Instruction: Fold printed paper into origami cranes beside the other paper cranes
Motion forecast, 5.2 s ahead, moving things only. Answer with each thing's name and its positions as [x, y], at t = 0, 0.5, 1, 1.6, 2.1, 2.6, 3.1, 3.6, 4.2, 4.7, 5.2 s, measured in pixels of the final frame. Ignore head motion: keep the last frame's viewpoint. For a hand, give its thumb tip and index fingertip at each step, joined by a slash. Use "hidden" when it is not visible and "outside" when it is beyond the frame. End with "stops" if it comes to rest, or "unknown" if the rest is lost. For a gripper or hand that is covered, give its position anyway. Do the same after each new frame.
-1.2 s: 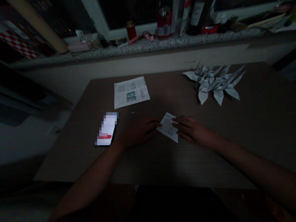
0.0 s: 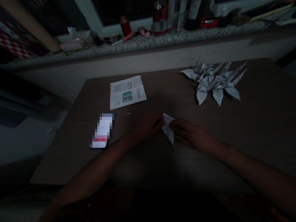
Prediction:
left hand: [165, 122]/[163, 123] [166, 121]/[164, 121] [164, 143]/[167, 135] [167, 151]/[170, 134] [168, 152]/[171, 133] [168, 153]/[171, 133] [167, 154]/[171, 135] [167, 154]/[171, 135] [166, 154]/[170, 135] [165, 155]/[172, 141] [167, 162]/[176, 147]

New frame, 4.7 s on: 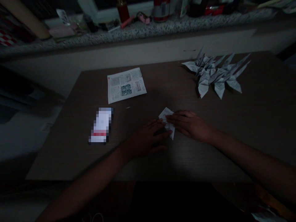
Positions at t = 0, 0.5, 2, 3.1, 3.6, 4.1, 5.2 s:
left hand: [165, 149]/[172, 134] [168, 155]/[177, 140] [168, 161]/[175, 138] [164, 149]/[172, 137] [156, 129]/[163, 121] [161, 132]/[165, 119] [167, 143]/[170, 127]
right hand: [176, 127]/[166, 122] [176, 127]/[165, 121] [175, 128]/[166, 120] [172, 137]/[166, 120] [173, 137]/[165, 120] [173, 138]/[167, 121] [175, 133]/[168, 119]

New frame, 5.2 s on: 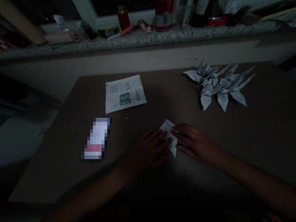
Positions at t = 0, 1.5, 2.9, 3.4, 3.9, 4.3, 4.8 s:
left hand: [168, 160]/[172, 141] [168, 163]/[175, 143] [166, 135]/[166, 124] [169, 134]/[167, 127] [170, 134]/[169, 130] [169, 134]/[169, 128] [168, 136]/[170, 127]
right hand: [178, 147]/[169, 133] [179, 144]/[170, 133] [175, 131]/[174, 122] [174, 131]/[173, 129] [173, 133]/[172, 133] [174, 133]/[171, 132] [175, 132]/[173, 132]

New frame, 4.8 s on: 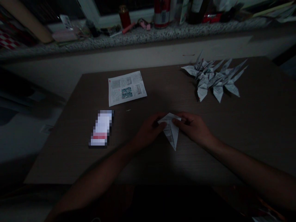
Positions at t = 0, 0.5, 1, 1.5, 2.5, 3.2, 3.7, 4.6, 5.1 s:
folded printed origami paper: [171, 128] [169, 130] [168, 130] [168, 129] [169, 134] [167, 132] [169, 130] [170, 129] [170, 127]
left hand: [167, 124]/[169, 116] [163, 123]/[168, 120] [166, 121]/[166, 117] [165, 121]/[165, 118] [167, 124]/[168, 125] [167, 122]/[166, 124] [165, 120]/[165, 122] [164, 120]/[166, 122] [164, 119]/[165, 120]

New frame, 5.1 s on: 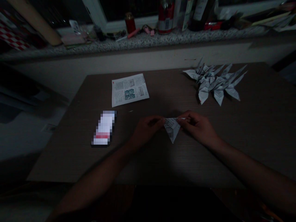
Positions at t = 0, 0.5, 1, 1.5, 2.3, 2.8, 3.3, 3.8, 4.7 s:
folded printed origami paper: [172, 128] [171, 130] [170, 135] [170, 133] [170, 127] stops
left hand: [166, 121]/[166, 121] [167, 122]/[166, 124] [170, 126]/[169, 128] [166, 122]/[168, 123] [164, 128]/[162, 121] [164, 128]/[164, 117] [165, 127]/[165, 114] [163, 120]/[161, 121] [162, 126]/[164, 118]
right hand: [177, 120]/[177, 121] [175, 122]/[174, 123] [173, 125]/[172, 129] [177, 124]/[169, 123] [176, 121]/[173, 119] [177, 117]/[179, 117] [175, 120]/[172, 117] [176, 120]/[172, 117] [180, 124]/[180, 122]

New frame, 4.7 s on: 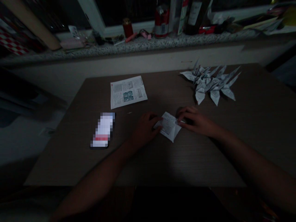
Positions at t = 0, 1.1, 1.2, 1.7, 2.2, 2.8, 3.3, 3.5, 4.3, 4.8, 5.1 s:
folded printed origami paper: [168, 126] [170, 127] [169, 127] [169, 127] [170, 127] [170, 128] [169, 122] [169, 120] [170, 122] [173, 125] [170, 127]
left hand: [161, 127]/[163, 119] [160, 129]/[168, 125] [161, 129]/[168, 125] [166, 135]/[167, 123] [162, 130]/[166, 124] [161, 125]/[165, 123] [161, 119]/[162, 117] [162, 118]/[163, 115] [157, 112]/[158, 111] [158, 119]/[159, 116] [166, 120]/[167, 114]
right hand: [179, 124]/[178, 123] [178, 135]/[175, 134] [178, 135]/[176, 135] [177, 129]/[174, 128] [176, 127]/[170, 121] [176, 123]/[169, 120] [171, 117]/[168, 115] [170, 116]/[167, 112] [170, 118]/[170, 113] [174, 119]/[172, 118] [172, 120]/[166, 117]

